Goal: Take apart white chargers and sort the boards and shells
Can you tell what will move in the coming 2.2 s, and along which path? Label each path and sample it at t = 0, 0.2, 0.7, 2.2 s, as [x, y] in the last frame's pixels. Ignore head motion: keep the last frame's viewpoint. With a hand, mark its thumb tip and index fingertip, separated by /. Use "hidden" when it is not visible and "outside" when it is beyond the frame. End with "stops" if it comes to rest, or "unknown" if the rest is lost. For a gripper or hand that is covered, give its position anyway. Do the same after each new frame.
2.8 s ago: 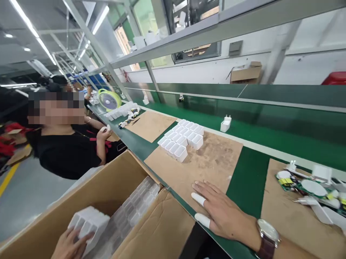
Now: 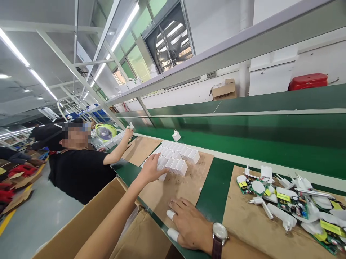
left hand: [166, 168]/[162, 154] [164, 173]/[162, 159] [178, 170]/[175, 160] [168, 142]/[172, 142]

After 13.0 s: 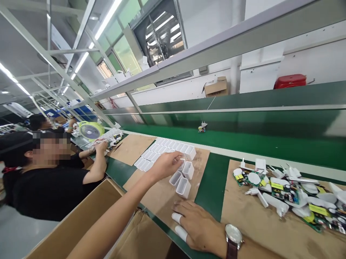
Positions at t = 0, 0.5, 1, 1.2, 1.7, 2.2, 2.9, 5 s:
white charger shell: [188, 170] [186, 163] [183, 161] stops
pair of white charger shells: [180, 183] [180, 183] [180, 183] [180, 183] [180, 183] [179, 185] [162, 173] hidden
left hand: [182, 162]/[184, 158] [180, 160]/[184, 148] [181, 157]/[180, 147] [181, 155]/[179, 148] [183, 167]/[178, 159] [182, 193]/[176, 191] [169, 174]/[166, 166] outside

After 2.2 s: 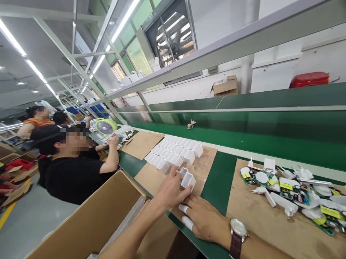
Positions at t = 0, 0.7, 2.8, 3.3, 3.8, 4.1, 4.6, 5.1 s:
pair of white charger shells: [186, 178] [170, 167] hidden hidden [166, 171] [166, 171] hidden hidden
white charger shell: hidden hidden outside [122, 249] [117, 220] [160, 188] [181, 164] [181, 161]
left hand: [189, 186]/[183, 183] [177, 168]/[174, 161] outside [122, 250]/outside [121, 216]/[120, 211] [156, 196]/[158, 199] [175, 167]/[178, 166] [169, 173]/[169, 166]

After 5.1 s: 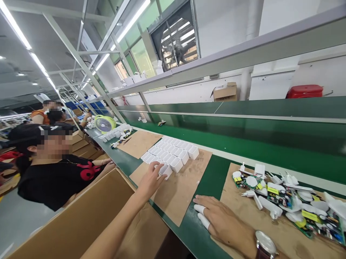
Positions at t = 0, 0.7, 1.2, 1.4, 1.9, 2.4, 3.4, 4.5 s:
white charger shell: [194, 153] [200, 148] [219, 171] [219, 171] [217, 175] [219, 179] [223, 189] [221, 193]
charger circuit board with plug: hidden [247, 178] [248, 175] [256, 173] [238, 214] [245, 208] [238, 194] [233, 198]
left hand: [165, 173]/[165, 166] [202, 155]/[203, 155] [220, 175]/[216, 178] [218, 176]/[217, 175] [221, 182]/[222, 166] [224, 191]/[222, 169] [224, 199]/[228, 182] [222, 201]/[228, 184]
right hand: [207, 218]/[196, 213] [206, 215]/[202, 208] [252, 181]/[252, 181] [261, 164]/[259, 170] [227, 198]/[227, 193] [251, 224]/[242, 200] [248, 210]/[246, 185] [244, 214]/[240, 191]

